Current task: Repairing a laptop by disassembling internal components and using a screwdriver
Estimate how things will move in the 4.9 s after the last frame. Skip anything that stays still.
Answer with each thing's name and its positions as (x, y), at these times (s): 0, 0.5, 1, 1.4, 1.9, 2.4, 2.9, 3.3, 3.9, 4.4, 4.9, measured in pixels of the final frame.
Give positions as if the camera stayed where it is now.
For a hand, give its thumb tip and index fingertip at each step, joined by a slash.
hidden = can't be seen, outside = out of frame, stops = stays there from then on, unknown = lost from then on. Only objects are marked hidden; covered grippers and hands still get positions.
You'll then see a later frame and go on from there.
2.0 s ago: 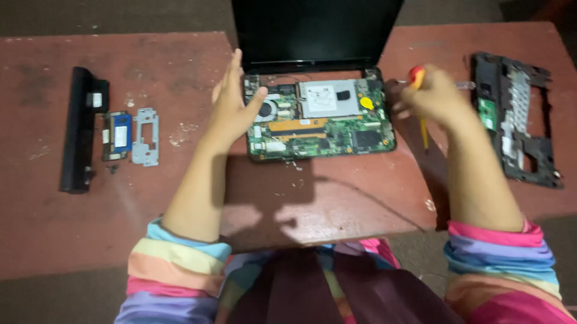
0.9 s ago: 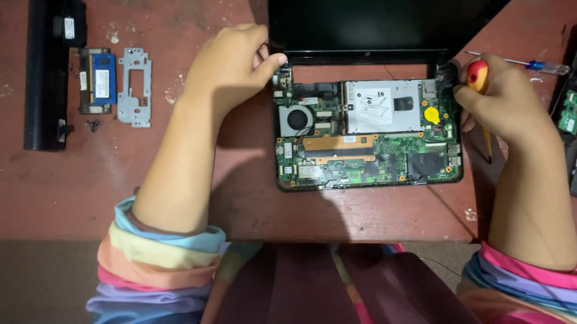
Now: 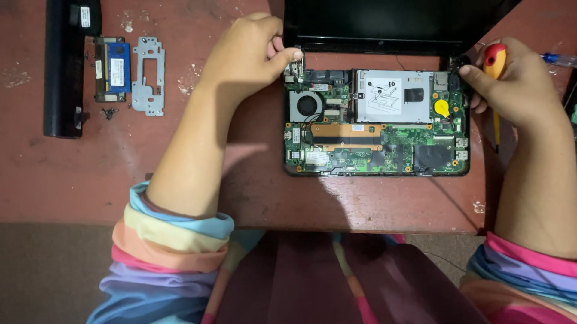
red and yellow screwdriver: (495, 79) (492, 79) (491, 80) (489, 79) (490, 78) (489, 79) (486, 77) stops
left hand: (294, 54)/(276, 53) (298, 109)/(301, 107) (305, 129)/(312, 130) (294, 129)/(293, 142) (294, 131)/(298, 143) (307, 132)/(298, 139) (299, 142)/(302, 143) (324, 135)/(310, 137) (299, 134)/(301, 145) (308, 133)/(306, 138) (322, 124)/(319, 112)
right hand: (462, 69)/(479, 62) (463, 62)/(476, 65) (460, 64)/(475, 65) (459, 63)/(474, 65) (460, 62)/(471, 66) (454, 65)/(470, 72) (451, 73)/(467, 82) (450, 71)/(463, 87) (452, 69)/(465, 83) stops

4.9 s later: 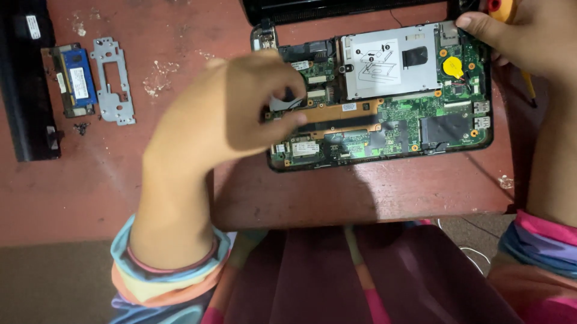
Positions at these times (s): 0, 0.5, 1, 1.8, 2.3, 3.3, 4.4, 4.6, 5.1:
red and yellow screwdriver: (506, 18) (502, 15) (506, 40) (508, 41) outside outside outside outside outside
small green circuit board: (278, 147) (278, 147) (291, 141) (285, 133) (286, 131) (284, 128) (287, 126) (294, 141) (294, 141)
left hand: (299, 116)/(295, 101) (285, 154)/(281, 126) (291, 162)/(291, 161) (268, 157)/(271, 158) (270, 167)/(279, 172) (267, 166)/(268, 157) (305, 141)/(286, 155) (285, 150)/(281, 149) (280, 168)/(276, 102)
right hand: (463, 19)/(481, 26) (460, 18)/(478, 24) (459, 17)/(478, 29) (457, 17)/(481, 22) (454, 19)/(490, 6) (461, 20)/(492, 8) (464, 16)/outside (465, 16)/outside (469, 19)/(492, 7)

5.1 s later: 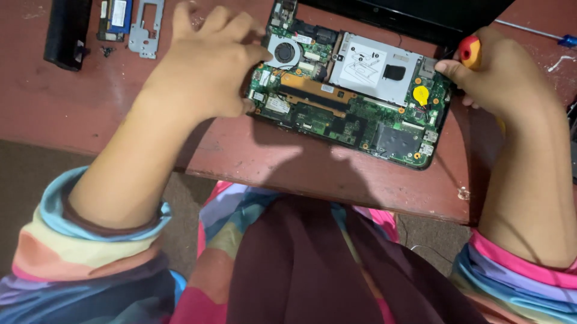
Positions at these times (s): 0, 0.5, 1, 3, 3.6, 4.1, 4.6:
red and yellow screwdriver: (472, 56) (474, 59) (472, 59) (474, 57) (494, 70) (496, 82) (497, 93)
opened black laptop: (359, 63) (352, 60) (352, 59) (354, 55) (325, 12) (359, 64) (356, 52)
small green circuit board: (261, 87) (258, 86) (259, 87) hidden outside stops
left hand: (244, 113)/(266, 57) (246, 113)/(248, 69) (248, 118)/(265, 65) outside (284, 22)/outside (272, 57)/(287, 56) (275, 58)/(280, 67)
right hand: (441, 65)/(461, 63) (441, 64)/(464, 61) (441, 64)/(461, 62) (442, 65)/(458, 63) (450, 76)/(478, 68) (472, 105)/(489, 98) (464, 96)/(487, 96)

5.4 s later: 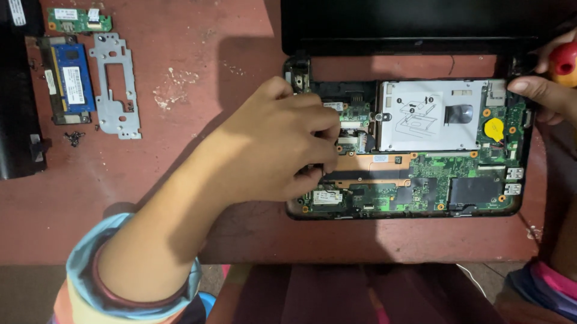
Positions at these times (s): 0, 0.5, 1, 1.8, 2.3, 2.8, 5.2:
red and yellow screwdriver: (566, 68) (561, 63) (558, 63) (554, 66) (553, 64) (553, 62) hidden
left hand: (316, 164)/(320, 173) (337, 116)/(335, 118) (350, 143)/(351, 127) (314, 104)/(313, 107) (333, 116)/(298, 114) (286, 159)/(331, 161) (302, 167)/(308, 171)
right hand: (510, 83)/(519, 76) (514, 73)/(539, 67) stops

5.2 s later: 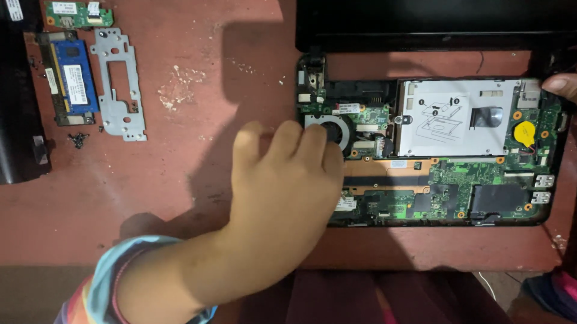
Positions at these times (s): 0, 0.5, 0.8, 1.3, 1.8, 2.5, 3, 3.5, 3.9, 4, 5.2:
silver cooling fan: (328, 131) (347, 135) (347, 133) (348, 135) (245, 7) outside outside outside outside stops
left hand: (312, 165)/(319, 170) (356, 155)/(331, 146) (327, 140)/(334, 138) (327, 160)/(345, 123) outside/(220, 3) (280, 45)/outside (240, 12)/outside (243, 30)/outside (301, 89)/(307, 41) (327, 137)/(366, 110) (362, 172)/(349, 128)

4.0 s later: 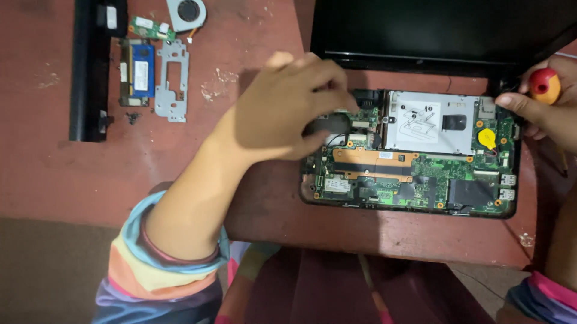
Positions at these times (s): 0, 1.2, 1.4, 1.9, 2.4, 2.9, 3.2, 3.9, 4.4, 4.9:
red and yellow screwdriver: (545, 91) (547, 89) (546, 91) (541, 94) (525, 133) (529, 136) (525, 141) (519, 155) (505, 158) (530, 138)
yellow coin cell battery: (487, 138) (487, 138) (487, 138) (487, 138) (487, 138) (510, 145) (514, 146) hidden hidden hidden
left hand: (326, 130)/(355, 108) (351, 156)/(343, 125) (340, 145)/(346, 132) (341, 152)/(334, 147) (321, 133)/(333, 138) (326, 137)/(336, 136) (326, 137)/(336, 136) (328, 139)/(339, 136) (347, 158)/(339, 137) (352, 154)/(354, 123)
right hand: (497, 94)/(523, 90) (498, 96)/(524, 94) (496, 97)/(526, 95) (492, 99)/(522, 94) (486, 166)/(471, 119) (494, 153)/(505, 141) (498, 159)/(488, 140) (494, 151)/(489, 146) (501, 160)/(498, 160) (498, 138)/(496, 134)

